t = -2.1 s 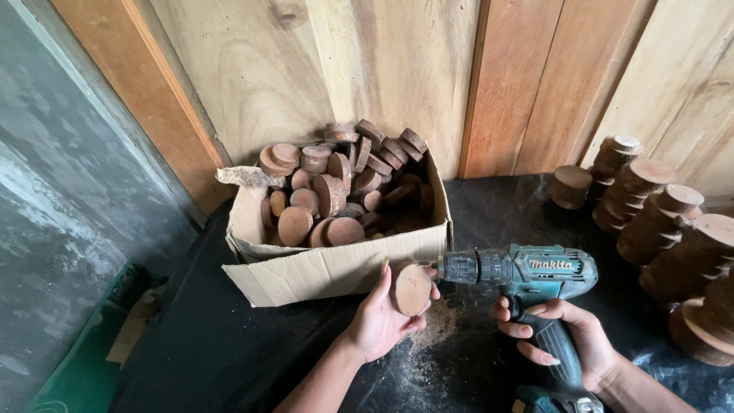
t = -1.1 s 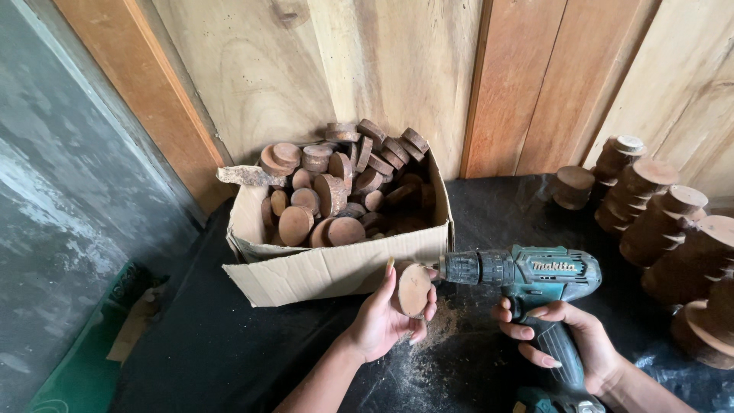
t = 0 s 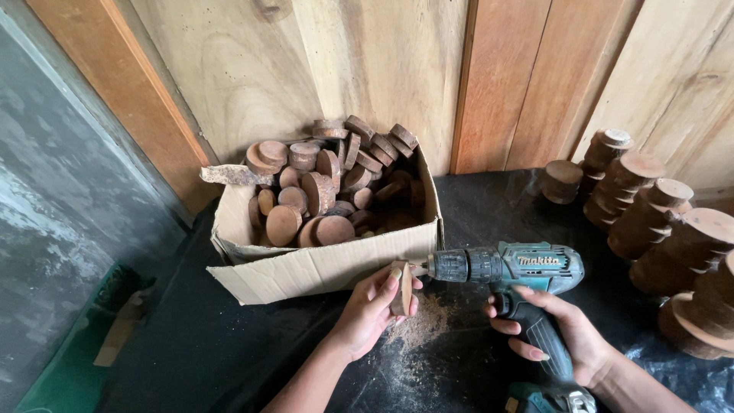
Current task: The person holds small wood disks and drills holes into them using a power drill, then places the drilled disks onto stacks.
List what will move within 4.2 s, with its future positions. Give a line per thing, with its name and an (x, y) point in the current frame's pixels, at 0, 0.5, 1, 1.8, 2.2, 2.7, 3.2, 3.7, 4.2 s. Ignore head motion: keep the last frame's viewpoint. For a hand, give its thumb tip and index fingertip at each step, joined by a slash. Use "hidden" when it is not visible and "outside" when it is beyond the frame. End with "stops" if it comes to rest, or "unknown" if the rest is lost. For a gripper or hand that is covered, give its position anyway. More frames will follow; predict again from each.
left hand: (396, 279)/(417, 271) (403, 285)/(417, 270) (413, 294)/(418, 285) (414, 303)/(417, 287) (418, 304)/(418, 288) (420, 304)/(417, 294) stops
right hand: (518, 290)/(492, 307) (523, 291)/(493, 305) (518, 306)/(502, 309) (520, 314)/(502, 313) (520, 316)/(509, 313) (520, 317)/(507, 317) stops

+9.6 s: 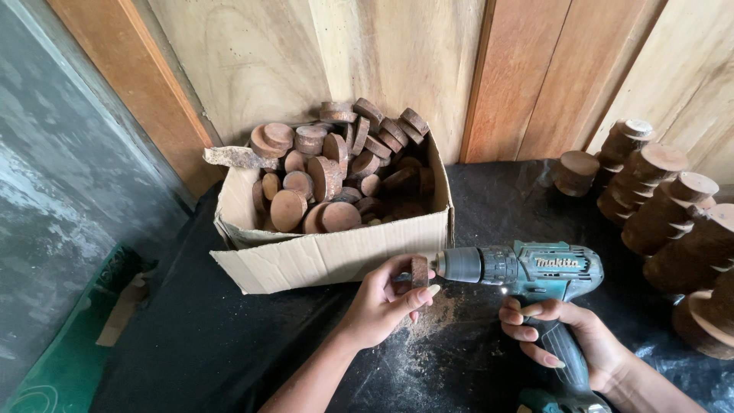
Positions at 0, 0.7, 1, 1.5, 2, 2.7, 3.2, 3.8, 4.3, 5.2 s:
teal Makita cordless drill: (548, 286) (552, 285) (552, 285) (546, 287) (546, 288) (549, 288) (551, 288) (563, 282) stops
small brown wood disk: (420, 274) (416, 272) (416, 272) (421, 278) (421, 280) (421, 277) (417, 274) (401, 277) (403, 279) (413, 271)
left hand: (429, 296)/(429, 265) (426, 293)/(425, 268) (427, 294)/(426, 270) (436, 300)/(437, 273) (437, 305)/(438, 275) (432, 302)/(429, 269) (428, 300)/(424, 267) (433, 295)/(405, 257) (428, 295)/(408, 266) (424, 297)/(419, 251)
right hand: (528, 314)/(513, 311) (530, 313)/(515, 312) (532, 314)/(516, 311) (528, 316)/(511, 313) (528, 317)/(512, 317) (529, 318)/(514, 317) (531, 317)/(515, 315) (548, 305)/(529, 296) (548, 301)/(523, 290) (550, 316)/(522, 307)

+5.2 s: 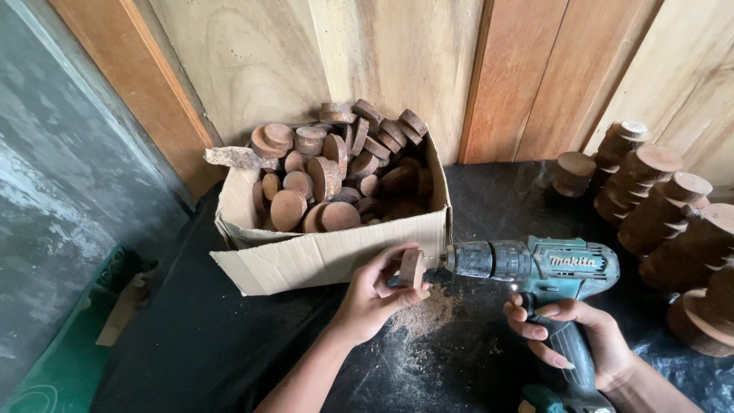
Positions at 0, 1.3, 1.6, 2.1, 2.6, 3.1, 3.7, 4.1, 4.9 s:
teal Makita cordless drill: (560, 283) (557, 282) (560, 281) (556, 282) (564, 281) (563, 279) (534, 283) (534, 286) (545, 304)
small brown wood disk: (412, 270) (413, 272) (418, 277) (422, 279) (407, 268) (403, 289) (404, 274) (414, 286) (414, 281)
left hand: (423, 296)/(417, 250) (429, 302)/(418, 251) (434, 310)/(423, 257) (437, 308)/(426, 260) (423, 297)/(412, 248) (396, 270)/(421, 249) (412, 280)/(414, 257) (414, 284)/(417, 269) (406, 281)/(412, 268)
right hand: (547, 314)/(520, 306) (541, 314)/(523, 309) (537, 317)/(521, 311) (535, 316)/(516, 311) (542, 314)/(523, 309) (541, 301)/(513, 295) (532, 291)/(509, 301) (526, 289)/(504, 299) (550, 311)/(575, 328)

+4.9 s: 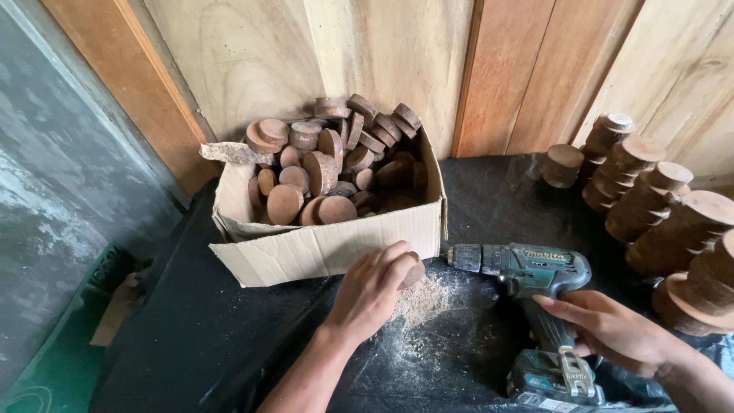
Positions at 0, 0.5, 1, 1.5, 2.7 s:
teal Makita cordless drill: (539, 285) (608, 296) stops
small brown wood disk: (411, 272) (413, 278) (437, 262) (472, 243) hidden
left hand: (402, 272)/(409, 259) (413, 281)/(407, 267) (415, 243)/(452, 235) (447, 247)/(447, 211) (430, 264)/(432, 244)
right hand: (542, 298)/(566, 314) (559, 288)/(579, 314) (454, 324)/(460, 225) (466, 281)/(473, 208) (555, 163)/(549, 154)

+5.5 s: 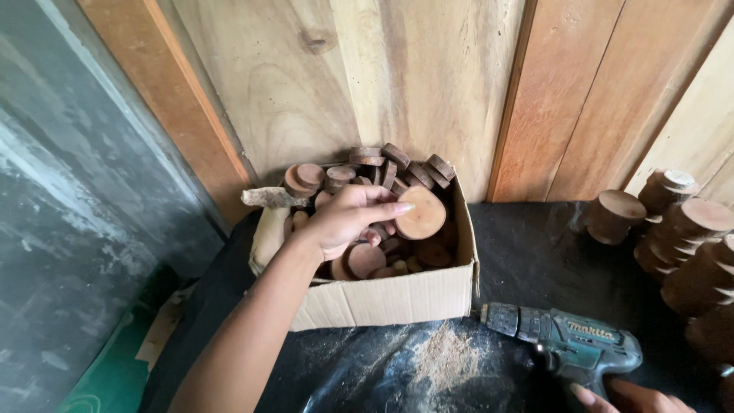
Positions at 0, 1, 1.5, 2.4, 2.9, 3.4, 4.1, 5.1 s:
teal Makita cordless drill: (580, 356) (582, 379) (585, 367) (676, 398) (612, 366) (600, 370) (591, 370) (589, 369)
small tan wood disk: (419, 213) (444, 326) (446, 329) (431, 319) (430, 317) (437, 321) (437, 323) (435, 329)
left hand: (405, 214)/(407, 212) (421, 293)/(460, 310) (428, 307)/(462, 312) (404, 295)/(457, 309) (409, 297)/(455, 309) (419, 299)/(464, 308) (424, 301)/(458, 311) (423, 318)/(449, 315)

